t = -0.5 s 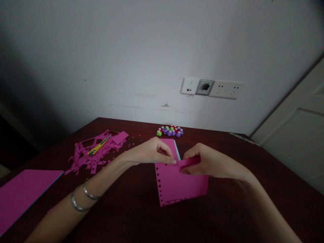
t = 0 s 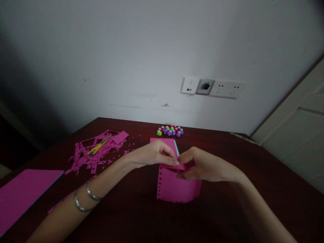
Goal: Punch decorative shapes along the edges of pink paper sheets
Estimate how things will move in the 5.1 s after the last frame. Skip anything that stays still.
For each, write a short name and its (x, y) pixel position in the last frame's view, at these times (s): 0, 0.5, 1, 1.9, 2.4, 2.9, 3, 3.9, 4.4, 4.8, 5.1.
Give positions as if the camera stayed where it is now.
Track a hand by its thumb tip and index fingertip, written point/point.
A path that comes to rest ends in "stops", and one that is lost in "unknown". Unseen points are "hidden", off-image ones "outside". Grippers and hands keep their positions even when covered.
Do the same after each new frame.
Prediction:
pink paper sheet with punched edges: (178, 184) (180, 171) (170, 177) (173, 184) (170, 181) (175, 174) (171, 175) (177, 180) (179, 184) (181, 182) (181, 171)
left hand: (180, 166)/(176, 169) (171, 154)/(168, 158) (178, 158)/(168, 164) (176, 157)/(167, 163) (177, 157)/(171, 163) (173, 155)/(168, 158) (176, 157)/(170, 160) (174, 158)/(171, 159) (177, 162)/(175, 163) (176, 159)/(174, 160) (173, 158)/(172, 159)
right hand: (180, 177)/(191, 178) (182, 161)/(190, 167) (174, 167)/(172, 168) (175, 165)/(170, 166) (175, 170)/(168, 168) (178, 160)/(174, 158) (177, 166)/(174, 163) (177, 161)/(179, 163) (177, 170)/(178, 171) (178, 168)/(181, 170) (178, 159)/(179, 161)

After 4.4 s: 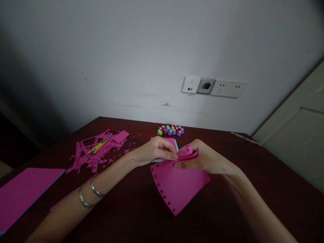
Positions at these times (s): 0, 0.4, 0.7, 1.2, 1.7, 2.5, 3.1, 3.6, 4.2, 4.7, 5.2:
pink paper sheet with punched edges: (180, 182) (182, 180) (182, 170) (169, 176) (184, 184) (174, 177) (172, 184) (178, 183) (169, 177) (172, 187) (170, 182)
left hand: (178, 160)/(175, 161) (177, 157)/(175, 159) (174, 157)/(173, 157) (177, 164)/(173, 166) (177, 161)/(172, 163) (177, 162)/(174, 164) (181, 164)/(175, 166) (178, 153)/(177, 158) (174, 159)/(172, 161) (177, 163)/(173, 165) (177, 163)/(172, 165)
right hand: (178, 168)/(179, 170) (179, 166)/(182, 169) (179, 157)/(180, 159) (179, 172)/(175, 167) (177, 170)/(174, 167) (176, 173)/(175, 171) (177, 171)/(179, 173) (178, 171)/(181, 173) (179, 170)/(175, 168) (176, 173)/(180, 176) (176, 171)/(178, 177)

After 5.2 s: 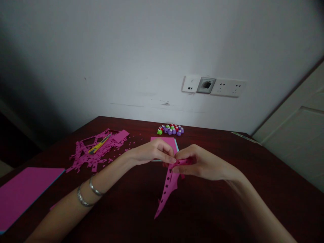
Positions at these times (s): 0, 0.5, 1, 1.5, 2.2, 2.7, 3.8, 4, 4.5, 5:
pink paper sheet with punched edges: (170, 184) (171, 180) (170, 180) (171, 165) (160, 172) (177, 182) (180, 188) (183, 189) (175, 187) (177, 188)
left hand: (176, 164)/(172, 166) (176, 165)/(172, 167) (176, 161)/(171, 165) (173, 152)/(170, 160) (169, 154)/(166, 157) (176, 160)/(172, 163) (180, 165)/(173, 164) (180, 162)/(173, 164) stops
right hand: (176, 172)/(178, 177) (175, 174)/(177, 179) (174, 167)/(175, 173) (175, 166)/(173, 170) (186, 146)/(184, 142) (178, 173)/(174, 169) (178, 176)/(174, 173) (178, 171)/(173, 170) (176, 174)/(171, 171) (176, 174)/(174, 175)

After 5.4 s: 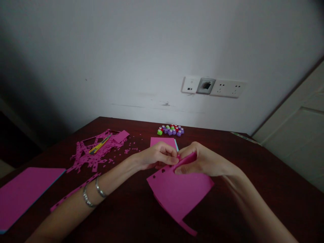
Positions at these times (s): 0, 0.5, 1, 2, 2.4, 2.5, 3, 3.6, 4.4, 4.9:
pink paper sheet with punched edges: (180, 188) (178, 180) (179, 155) (168, 178) (170, 189) (170, 191) (168, 192) (172, 186) (179, 181) (181, 174)
left hand: (179, 163)/(173, 164) (179, 155)/(176, 161) (166, 140)/(167, 140) (178, 166)/(172, 167) (180, 164)/(174, 169) (180, 165)/(175, 170) (180, 164)/(177, 168) (178, 160)/(178, 164) (178, 153)/(176, 158) (179, 156)/(174, 159)
right hand: (178, 175)/(176, 175) (180, 168)/(181, 170) (185, 146)/(182, 143) (178, 160)/(180, 168) (179, 160)/(183, 169) (178, 161)/(184, 170) (179, 157)/(184, 167) (178, 153)/(182, 165) (179, 148)/(182, 157) (180, 151)/(182, 162)

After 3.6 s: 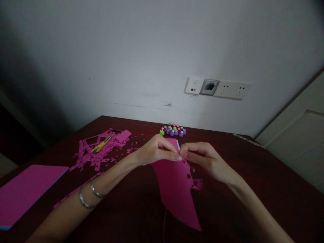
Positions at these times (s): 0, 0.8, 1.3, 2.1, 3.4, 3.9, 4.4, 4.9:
pink paper sheet with punched edges: (175, 187) (181, 182) (184, 175) (181, 177) (184, 180) (192, 186) (193, 191) (189, 182)
left hand: (181, 160)/(180, 164) (181, 153)/(179, 159) (182, 157)/(177, 160) (186, 159)/(180, 161) (188, 163)/(182, 167) (187, 166)/(182, 168) (189, 168)/(184, 169) (181, 165)/(178, 166)
right hand: (181, 154)/(185, 165) (183, 148)/(185, 158) (183, 151)/(185, 163) (180, 147)/(189, 160) (184, 171)/(189, 177) (181, 172)/(190, 179) (181, 178)/(195, 182) (184, 174)/(186, 178)

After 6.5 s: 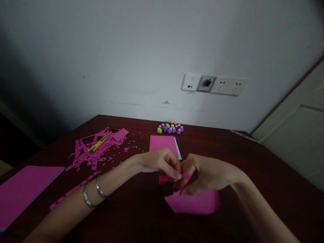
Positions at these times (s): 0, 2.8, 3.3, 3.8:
pink paper sheet with punched edges: (195, 200) (166, 187) stops
plain pink paper sheet: (22, 191) (22, 191) (19, 195) (14, 199)
torn pink paper edge strip: (166, 179) (126, 139) stops
right hand: (183, 199)/(181, 201) (171, 173)/(174, 173) (171, 175)/(173, 175) (171, 175)/(173, 175)

